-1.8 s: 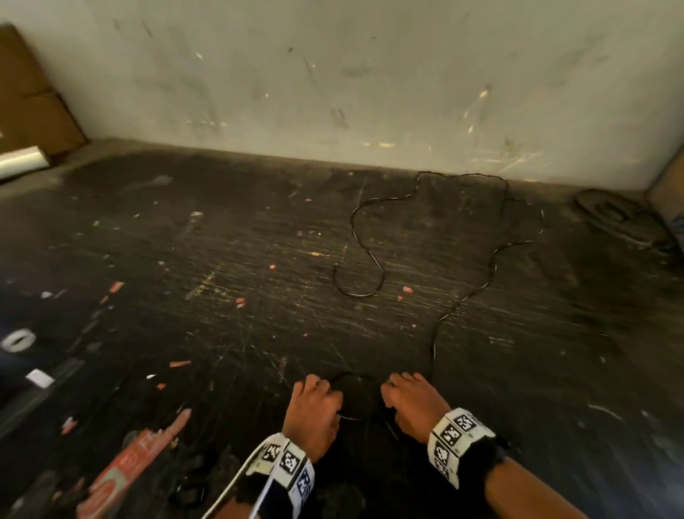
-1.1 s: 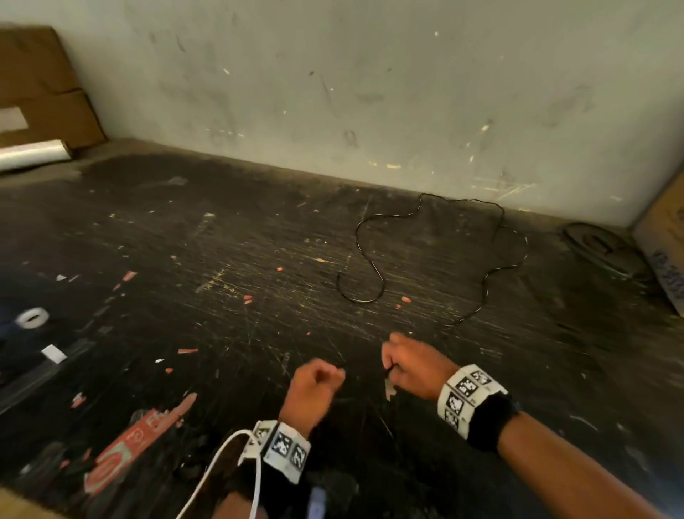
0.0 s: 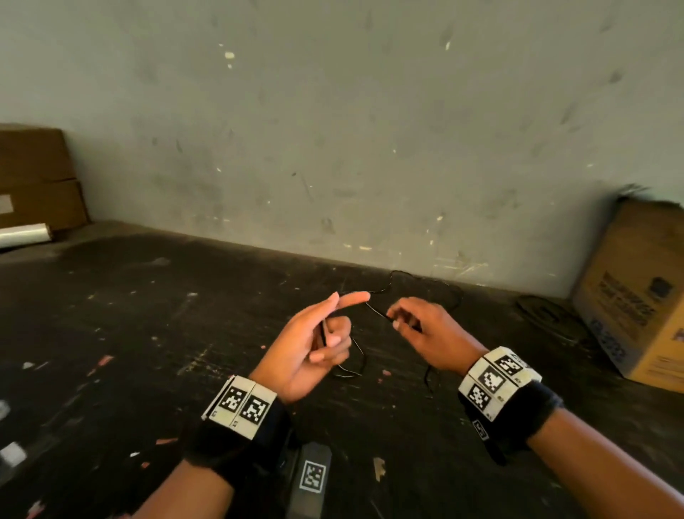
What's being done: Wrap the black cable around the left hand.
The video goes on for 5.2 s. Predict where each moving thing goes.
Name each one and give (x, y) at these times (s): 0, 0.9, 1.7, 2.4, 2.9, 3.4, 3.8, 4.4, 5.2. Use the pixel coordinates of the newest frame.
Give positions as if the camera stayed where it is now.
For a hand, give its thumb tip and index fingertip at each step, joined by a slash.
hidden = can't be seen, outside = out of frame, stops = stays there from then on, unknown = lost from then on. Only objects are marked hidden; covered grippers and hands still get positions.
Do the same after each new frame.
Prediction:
black cable: (374, 308) (341, 335) (375, 334) (340, 324) (378, 328) (342, 317) (367, 354) (365, 328) (357, 285)
left hand: (337, 298)/(369, 296) (318, 287)/(346, 270) (345, 329)/(385, 328) (355, 266)/(362, 240) (371, 318)/(408, 306) (354, 268)/(365, 232) (363, 314)/(404, 299) (370, 296)/(396, 276) (348, 222)/(372, 202)
right hand: (393, 323)/(385, 318) (391, 322)/(385, 325) (392, 288)/(393, 288) (330, 382)/(323, 387) (407, 286)/(399, 284) (327, 380)/(328, 388) (392, 276)/(390, 279) (342, 355)/(343, 368) (346, 390)/(335, 355)

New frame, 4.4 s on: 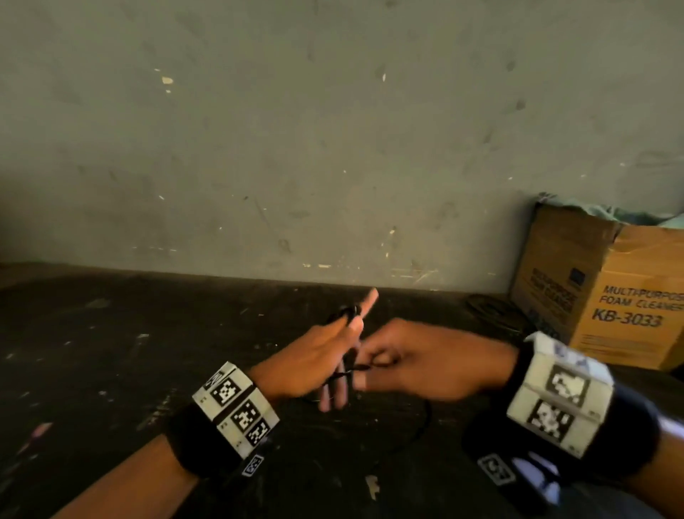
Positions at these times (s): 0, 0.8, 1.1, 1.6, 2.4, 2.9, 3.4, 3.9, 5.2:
black cable: (351, 348) (340, 306) (370, 359) (346, 313) (367, 404) (354, 295) (377, 361) (358, 321) (345, 286)
left hand: (364, 317)/(380, 295) (339, 251)/(354, 229) (379, 333)/(409, 351) (331, 247)/(381, 238) (403, 359)/(437, 340) (387, 253)/(376, 215) (415, 371)/(424, 313) (397, 302)/(417, 250) (386, 266)/(378, 216)
right hand: (348, 379)/(349, 391) (353, 412)/(334, 379) (384, 368)/(376, 371) (386, 353)/(384, 369) (419, 281)/(423, 281) (359, 407)/(340, 396) (417, 268)/(422, 268) (402, 302)/(407, 320) (346, 369)/(355, 384)

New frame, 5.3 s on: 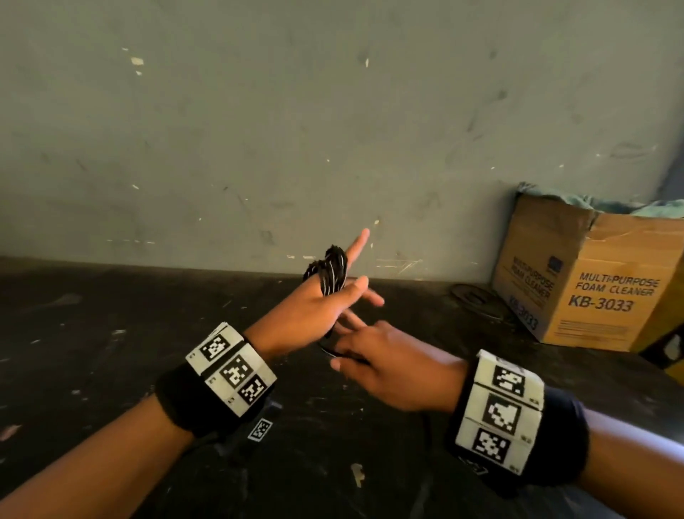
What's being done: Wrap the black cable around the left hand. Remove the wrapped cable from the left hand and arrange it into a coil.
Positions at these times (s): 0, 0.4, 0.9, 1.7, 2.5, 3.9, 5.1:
black cable: (331, 278) (333, 347) (305, 281) (335, 361) (304, 430) outside (250, 463)
left hand: (372, 278)/(371, 223) (356, 307)/(400, 313) (324, 250)/(348, 213) (338, 280)/(388, 363) (300, 362)/(305, 388) outside (251, 390)/(253, 422)
right hand: (326, 362)/(337, 377) (378, 268)/(377, 271) (345, 308)/(342, 331) (332, 372)/(332, 336) (299, 388)/(303, 388) outside (272, 429)/(269, 410)

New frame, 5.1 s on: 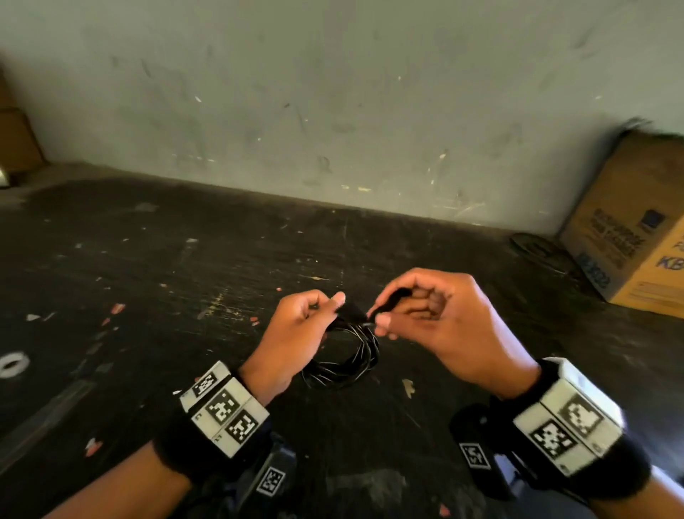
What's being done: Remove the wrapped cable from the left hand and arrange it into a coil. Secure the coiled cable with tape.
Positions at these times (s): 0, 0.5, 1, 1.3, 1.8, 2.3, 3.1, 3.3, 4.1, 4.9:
black cable: (342, 353) (323, 327) (323, 331) (324, 331) (337, 338) (342, 343) (227, 394) (173, 453) (259, 462) (349, 391)
black tape strip: (383, 306) (340, 313) (332, 300) (334, 298) (342, 297) (355, 301) (264, 391) hidden hidden (376, 428)
left hand: (343, 292)/(345, 320) (323, 268)/(321, 265) (328, 268)/(332, 290) (326, 269)/(323, 301) (340, 278)/(335, 316) (355, 285)/(339, 322) (205, 352)/(207, 378) (160, 393)/(173, 415) (281, 402)/(285, 421) (358, 327)/(360, 353)
right hand: (378, 322)/(376, 306) (334, 323)/(335, 315) (334, 311)/(331, 310) (341, 314)/(331, 308) (340, 306)/(344, 305) (350, 312)/(354, 294) (269, 387)/(272, 377) (249, 452)/(244, 449) (281, 417)/(279, 419) (380, 342)/(376, 329)

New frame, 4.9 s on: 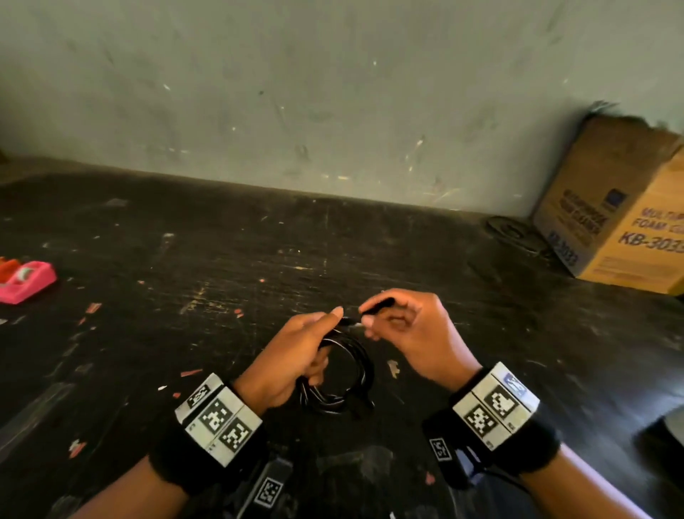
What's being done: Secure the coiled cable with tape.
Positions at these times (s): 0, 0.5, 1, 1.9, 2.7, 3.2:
black cable: (336, 371) (323, 351) (338, 336) (349, 340) (402, 364) (396, 408)
black tape strip: (370, 311) (354, 331) (357, 322) (360, 300) (411, 327) (422, 410)
left hand: (342, 310)/(344, 335) (336, 279)/(341, 307) (328, 275)/(334, 301) (346, 291)/(359, 313) (406, 324)/(403, 354) (372, 410)/(374, 412)
right hand: (363, 323)/(359, 311) (337, 339)/(331, 330) (351, 329)/(340, 319) (358, 317)/(351, 305) (412, 329)/(415, 309) (426, 407)/(428, 400)

